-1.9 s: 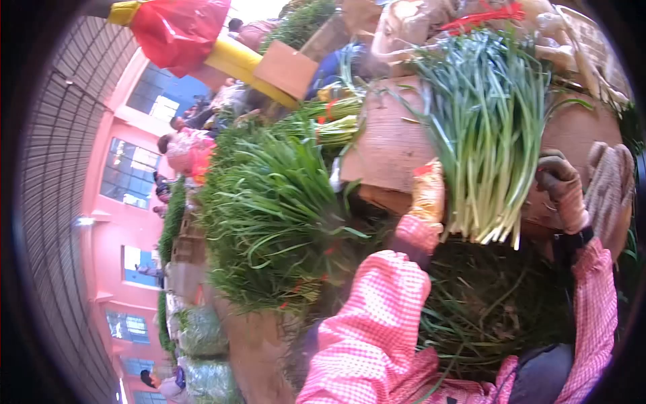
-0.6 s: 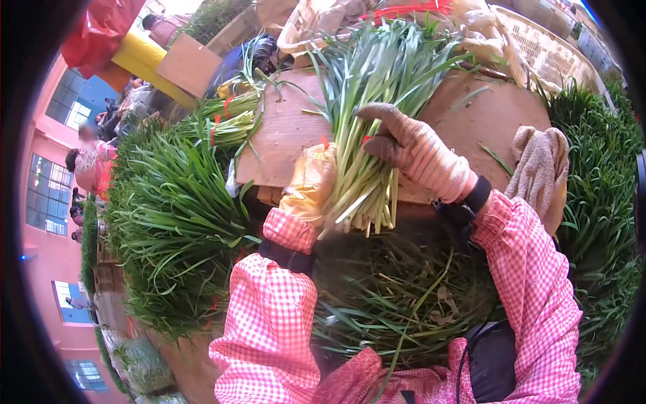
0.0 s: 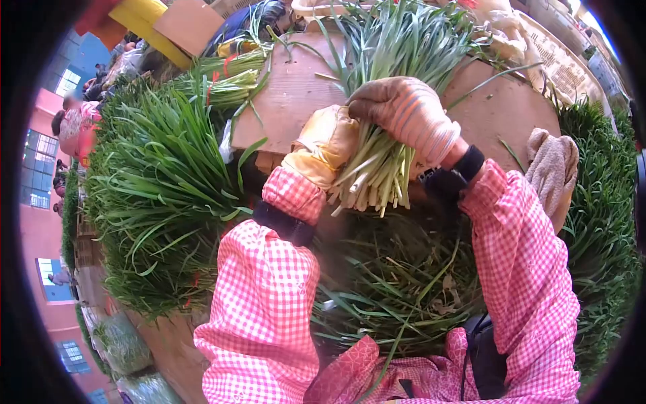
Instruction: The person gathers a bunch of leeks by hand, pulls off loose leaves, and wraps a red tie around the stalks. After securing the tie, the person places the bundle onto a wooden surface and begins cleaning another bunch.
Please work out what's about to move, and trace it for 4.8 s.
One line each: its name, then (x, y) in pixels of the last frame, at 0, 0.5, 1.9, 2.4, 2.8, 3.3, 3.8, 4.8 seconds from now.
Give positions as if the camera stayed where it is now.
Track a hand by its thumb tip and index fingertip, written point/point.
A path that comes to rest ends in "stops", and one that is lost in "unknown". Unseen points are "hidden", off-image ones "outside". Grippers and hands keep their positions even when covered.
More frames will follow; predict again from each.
bunch of trimmed leeks: (389, 93) (399, 95) (423, 95) (426, 90) (428, 84) (431, 86) (434, 86) (430, 91)
red tie: (358, 111) (367, 114) hidden (382, 103) (375, 97) (402, 127) (429, 160) (377, 87)
left hand: (354, 118)/(355, 125) (347, 210)/(354, 213) (397, 164)/(401, 124) (358, 147)/(356, 99) (352, 150)/(340, 88) (372, 125)/(359, 96) (383, 135)/(363, 82) (385, 130)/(362, 91)
right hand: (355, 109)/(356, 101) (378, 103)/(374, 102) (392, 104)/(385, 102) (386, 90)/(382, 93) (386, 91)/(381, 94) (388, 93)/(385, 88) (394, 116)/(392, 111) (405, 162)/(386, 147)

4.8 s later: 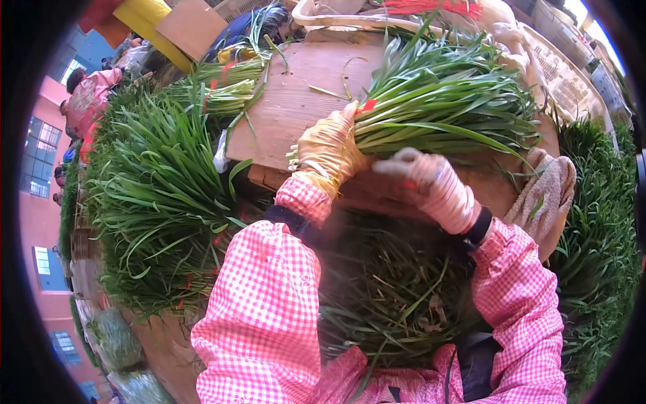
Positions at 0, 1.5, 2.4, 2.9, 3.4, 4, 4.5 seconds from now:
bunch of trimmed leeks: (424, 109) (435, 110) (425, 103) (418, 97) (418, 102) (420, 110) (408, 108)
red tie: (368, 106) (377, 122) (359, 141) (362, 109) (358, 113) (359, 110) (374, 152)
left hand: (376, 149)/(354, 108) (361, 148)/(360, 114) (383, 150)/(370, 108) (379, 147)/(367, 114) (377, 147)/(363, 116) (372, 135)/(354, 117) (377, 139)/(355, 128)
right hand: (392, 184)/(373, 169) (369, 96)/(367, 86) (347, 125)/(345, 117) (376, 129)/(376, 107) (359, 123)/(350, 116) (351, 132)/(349, 118) (367, 126)/(370, 122)

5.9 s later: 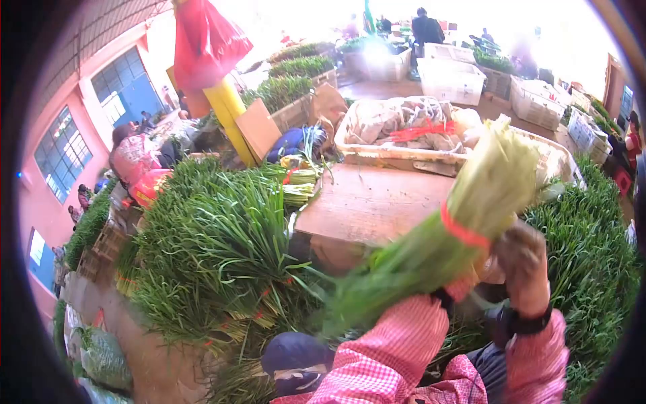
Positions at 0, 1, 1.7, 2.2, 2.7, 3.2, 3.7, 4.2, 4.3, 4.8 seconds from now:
bunch of trimmed leeks: (439, 247) (363, 216) outside (328, 347) (382, 307) (387, 308) (387, 303) (399, 302) stops
red tie: (462, 232) (298, 168) outside (397, 395) (396, 340) (405, 340) (404, 341) (413, 340) stops
left hand: (483, 220)/(487, 207) (445, 296)/(459, 247) (295, 394)/outside (396, 253)/(429, 265) (355, 324)/(385, 312) (389, 318)/(406, 315) (400, 319)/(411, 318) (410, 316)/(406, 309) (410, 316)/(405, 309) (411, 316)/(398, 303)
right hand: (494, 249)/(491, 241) (389, 161)/(378, 156) outside/(387, 384) (400, 377)/(381, 376) (416, 330)/(398, 340) (412, 365)/(403, 349) (417, 367)/(411, 356) (410, 378)/(418, 369) (410, 391)/(417, 384) (417, 389)/(422, 382)

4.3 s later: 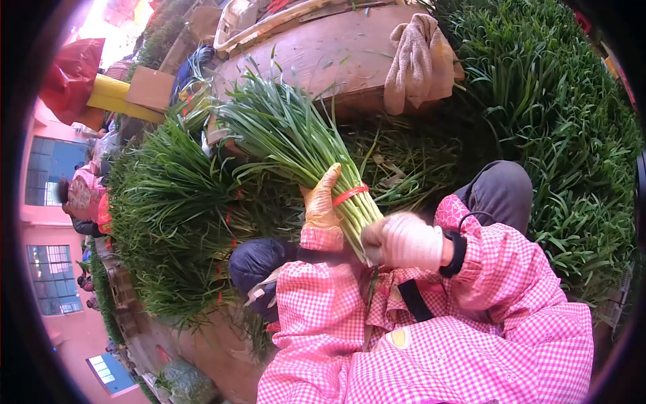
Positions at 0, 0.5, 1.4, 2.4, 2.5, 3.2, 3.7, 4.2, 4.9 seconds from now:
bunch of trimmed leeks: (308, 157) (310, 153) (267, 56) (238, 13) (234, 22) (171, 107) (152, 226) (195, 210) (203, 201)
red tie: (350, 193) (352, 190) (319, 148) (316, 80) (316, 75) (265, 140) (208, 233) (232, 224) (235, 222)
left hand: (336, 167)/(331, 162) (341, 167)/(324, 158) (305, 133)/(282, 104) (253, 52)/(265, 41) (224, 61)/(248, 41) (139, 149)/(164, 98) (151, 254)/(150, 236) (182, 231)/(185, 222) (197, 226)/(197, 229)
right hand: (372, 263)/(378, 251) (382, 257)/(386, 245) (292, 73)/(284, 49) (291, 26)/(303, 20) (295, 23)/(308, 3) (301, 168)/(282, 99) (208, 247)/(196, 215) (235, 234)/(226, 215) (237, 215)/(230, 202)

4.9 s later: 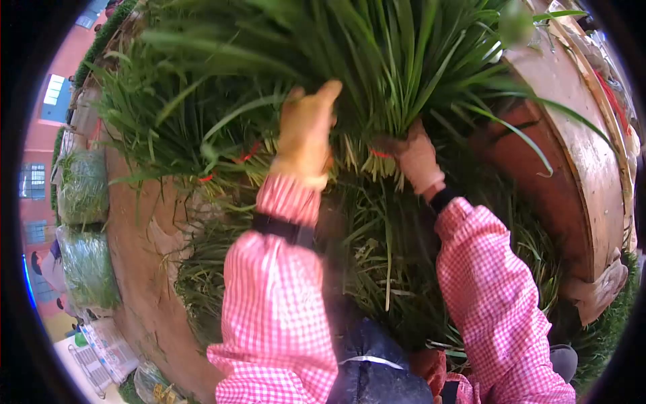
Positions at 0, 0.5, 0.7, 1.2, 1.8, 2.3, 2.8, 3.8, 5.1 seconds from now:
bunch of trimmed leeks: (389, 71) (391, 97) (388, 93) (409, 21) stops
red tie: (381, 154) (384, 150) (387, 150) (358, 165) stops
bunch of untrimmed leeks: hidden (242, 248) (242, 248) (242, 248) (237, 264) (236, 253) (228, 254) (240, 251) (490, 301)
left hand: (342, 88)/(320, 85) (226, 306)/(230, 288) (249, 360)/(264, 340) (280, 287)/(257, 269) (295, 307)/(275, 288) (296, 308)/(275, 287) (291, 283)/(274, 264) (284, 260)/(271, 247) (265, 352)/(251, 316)
right hand: (383, 143)/(395, 116) (408, 154)/(403, 148) (416, 142)/(411, 147) (267, 268)/(277, 227) (270, 284)/(272, 245) (275, 261)/(280, 250) (259, 250)/(255, 237) (277, 261)/(278, 254) outside/(513, 386)

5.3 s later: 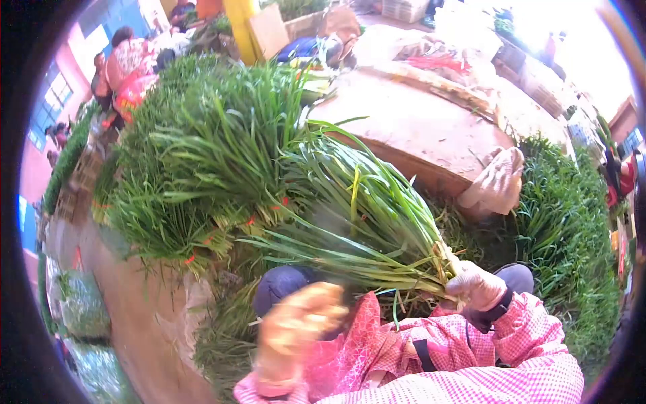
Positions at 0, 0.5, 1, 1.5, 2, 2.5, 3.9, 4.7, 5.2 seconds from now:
bunch of untrimmed leeks: (368, 222) (451, 171) (444, 204) (430, 216) (467, 182) (533, 137) (524, 153) (538, 178) (525, 184)
left hand: (326, 321)/(326, 290) (438, 212)/(464, 223) (414, 226)/(445, 240) (412, 245)/(424, 248) (439, 260)/(434, 235) (517, 169)/(509, 130) (477, 184)/(476, 137) (499, 166)/(483, 116) (526, 186)/(498, 127)
right hand: (453, 291)/(429, 272) (459, 270)/(449, 260) (443, 279)/(431, 276) (465, 210)/(447, 221) (518, 181)/(486, 164) (553, 160)/(539, 115) (527, 158)/(529, 134) (534, 171)/(529, 145) (523, 165)/(520, 136)

